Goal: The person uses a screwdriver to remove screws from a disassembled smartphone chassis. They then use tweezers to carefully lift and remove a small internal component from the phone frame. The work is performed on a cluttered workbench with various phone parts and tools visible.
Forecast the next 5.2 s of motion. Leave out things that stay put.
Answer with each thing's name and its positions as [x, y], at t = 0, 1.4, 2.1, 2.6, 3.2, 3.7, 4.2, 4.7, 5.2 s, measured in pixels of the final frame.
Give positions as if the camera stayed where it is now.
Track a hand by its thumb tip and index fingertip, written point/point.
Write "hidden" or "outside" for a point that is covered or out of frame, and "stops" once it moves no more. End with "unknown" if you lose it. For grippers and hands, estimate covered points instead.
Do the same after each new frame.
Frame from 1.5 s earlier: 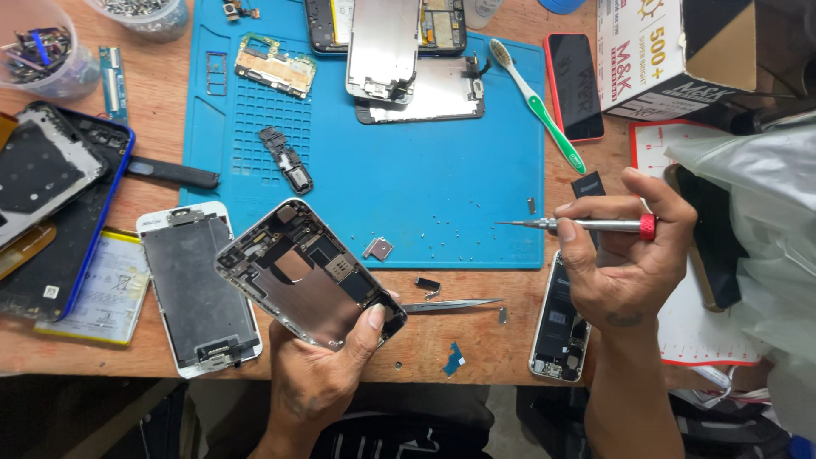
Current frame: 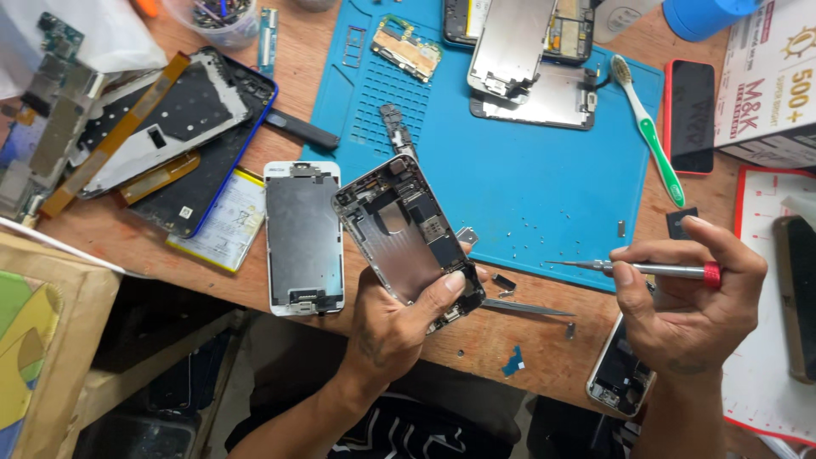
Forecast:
open silver phone chassis: [408, 242] [398, 240] [395, 235] [403, 233] [403, 235] [403, 235] [395, 239] [391, 244] [389, 244]
silver screwdriver with red cap: [641, 269] [605, 274] [589, 363] [538, 347] [528, 340] [529, 341] [483, 369] stops
left hand: [458, 278]/[469, 249] [454, 276]/[467, 261] [445, 266]/[469, 247] [453, 263]/[475, 244] [455, 268]/[477, 250] [455, 268]/[477, 250] [447, 262]/[466, 237] stops
right hand: [625, 260]/[691, 229] [586, 273]/[641, 238] [574, 358]/[661, 327] [532, 349]/[603, 318] [513, 342]/[577, 307] [516, 344]/[580, 314] [464, 372]/[513, 364] [466, 404]/[512, 355] [477, 372]/[506, 355]

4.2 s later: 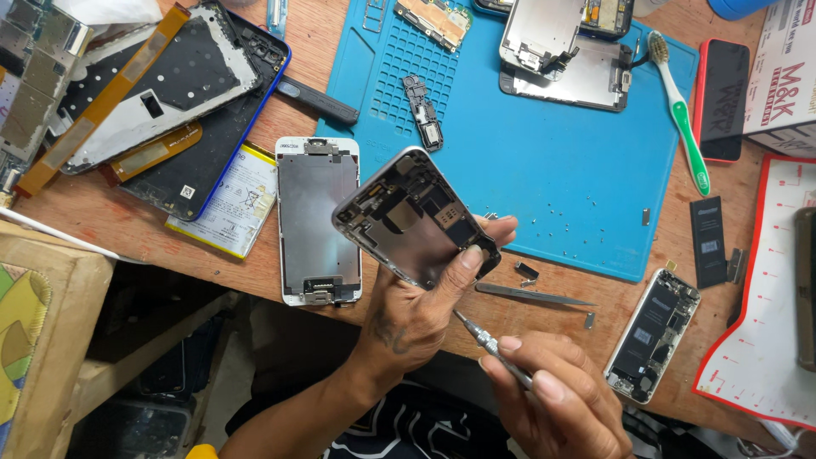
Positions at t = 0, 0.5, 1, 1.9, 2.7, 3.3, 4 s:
silver screwdriver with red cap: [509, 365] [513, 369] [515, 367] [507, 381] [640, 320] [642, 318] [637, 362]
right hand: [485, 366]/[546, 363] [487, 399]/[542, 352] [504, 369]/[538, 353] [509, 376]/[543, 363] [624, 314]/[664, 321] [625, 312]/[666, 317] [636, 356]/[679, 358]

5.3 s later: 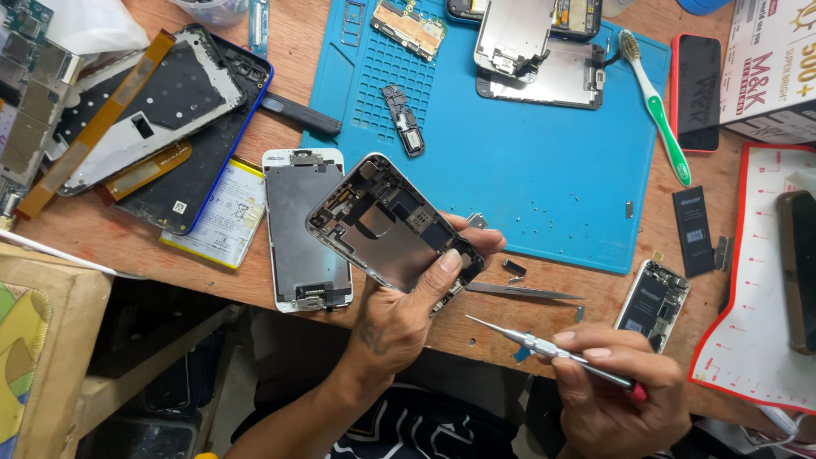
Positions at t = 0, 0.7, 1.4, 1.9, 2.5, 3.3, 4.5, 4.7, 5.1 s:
silver screwdriver with red cap: [562, 358] [530, 336] [529, 348] [508, 370] [510, 372] [496, 350] [622, 372] [626, 353] [680, 348]
left hand: [451, 256]/[463, 222] [454, 263]/[473, 232] [458, 263]/[474, 233] [459, 258]/[472, 230] [464, 255]/[479, 227] [463, 259]/[471, 229] [460, 270]/[461, 233] [455, 270]/[459, 232] [450, 268]/[448, 227]
right hand: [563, 351]/[601, 349] [530, 336]/[560, 327] [526, 341]/[563, 337] [489, 381]/[529, 336] [497, 357]/[525, 323] [489, 368]/[523, 369] [612, 361]/[699, 369] [613, 348]/[701, 359] [665, 342]/[767, 359]

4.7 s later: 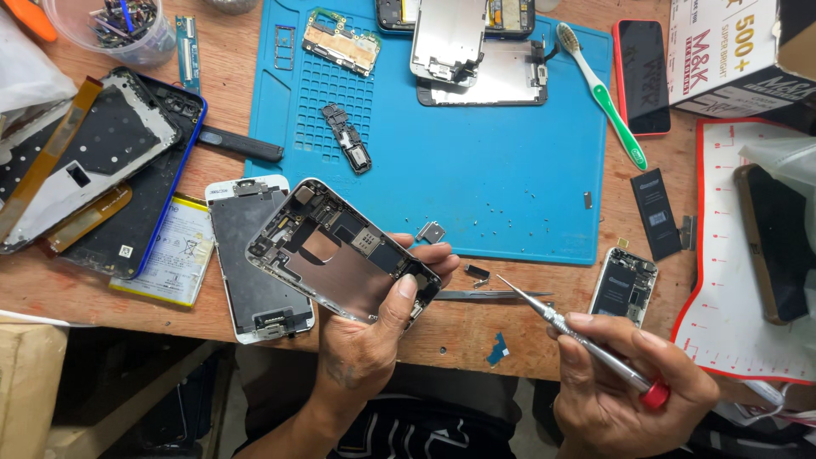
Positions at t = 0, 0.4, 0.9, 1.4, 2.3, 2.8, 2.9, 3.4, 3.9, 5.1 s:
open silver phone chassis: [343, 255] [331, 258] [349, 252] [347, 257] [362, 256] [365, 255] [364, 255] [368, 254] [364, 253] [362, 253]
silver screwdriver with red cap: [587, 343] [638, 331] [621, 331] [625, 337] [588, 364] [501, 372] [499, 372] [487, 370] [484, 354] [477, 362]
left hand: [408, 281]/[409, 242] [402, 280]/[396, 238] [399, 279]/[408, 233] [402, 286]/[411, 236] [413, 284]/[428, 243] [418, 284]/[437, 256] [416, 283]/[435, 252] [419, 283]/[438, 255] stops
right hand: [574, 339]/[658, 340] [623, 327]/[721, 332] [607, 325]/[705, 327] [610, 325]/[710, 333] [575, 357]/[672, 330] [492, 374]/[552, 351] [492, 369]/[549, 344] [480, 364]/[532, 348] [463, 365]/[504, 336] [467, 344]/[480, 313]

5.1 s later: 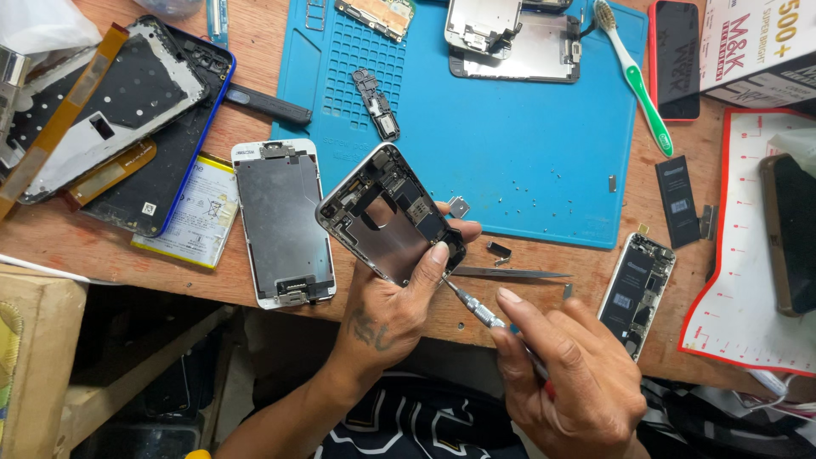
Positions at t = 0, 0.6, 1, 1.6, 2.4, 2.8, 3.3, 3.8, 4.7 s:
open silver phone chassis: [390, 219] [393, 220] [403, 226] [416, 235] [416, 237] [424, 242] [426, 245] [413, 238] [468, 339]
silver screwdriver with red cap: [507, 337] [544, 349] [584, 321] [532, 277] [486, 336] [514, 334] [523, 285] [518, 274] [576, 292]
left hand: [445, 243]/[471, 229] [450, 253]/[466, 224] [455, 273]/[476, 252] [460, 283]/[468, 253] [461, 280]/[467, 249] [466, 287]/[473, 275] [470, 288]/[472, 281] [465, 280]/[468, 269] [450, 345]/[447, 292]
right hand: [497, 318]/[515, 287] [526, 350]/[559, 332] [563, 320]/[552, 312] [490, 284]/[490, 266] [474, 306]/[476, 274] [485, 298]/[497, 278] [488, 300]/[496, 283] [482, 297]/[491, 273] [532, 311]/[533, 287]

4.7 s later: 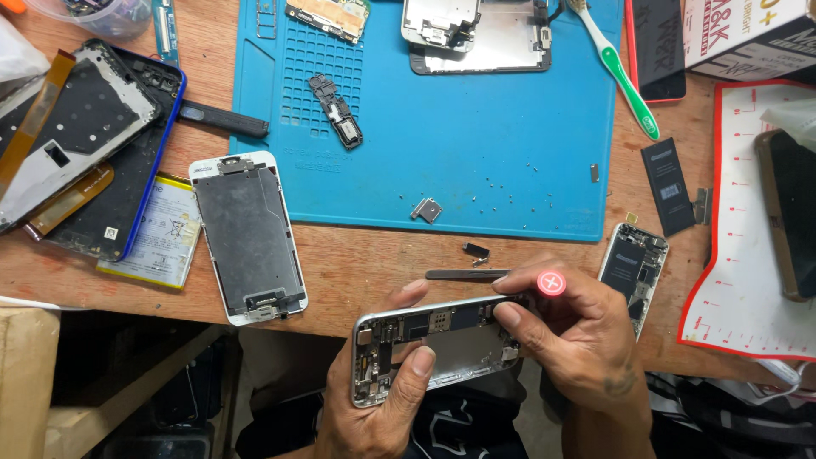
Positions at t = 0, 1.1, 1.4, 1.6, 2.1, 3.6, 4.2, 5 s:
open silver phone chassis: [440, 347] [437, 357] [441, 360] [440, 364] [441, 371] [410, 339] stops
silver screwdriver with red cap: [547, 291] [527, 304] [529, 299] [536, 297] [541, 301] [534, 331] [533, 344] [526, 350]
left hand: [419, 354]/[417, 299] [430, 363]/[416, 316] [435, 367]/[422, 321] [434, 369]/[424, 323] [436, 372]/[424, 332] [477, 358]/[461, 316] [471, 351]/[458, 316] [469, 347]/[458, 323]
right hand: [504, 313]/[504, 288] [485, 314]/[494, 281] [493, 319]/[495, 289] [495, 321]/[498, 297] [492, 323]/[496, 288] [488, 337]/[492, 323] [486, 343]/[490, 329] [480, 345]/[485, 331]

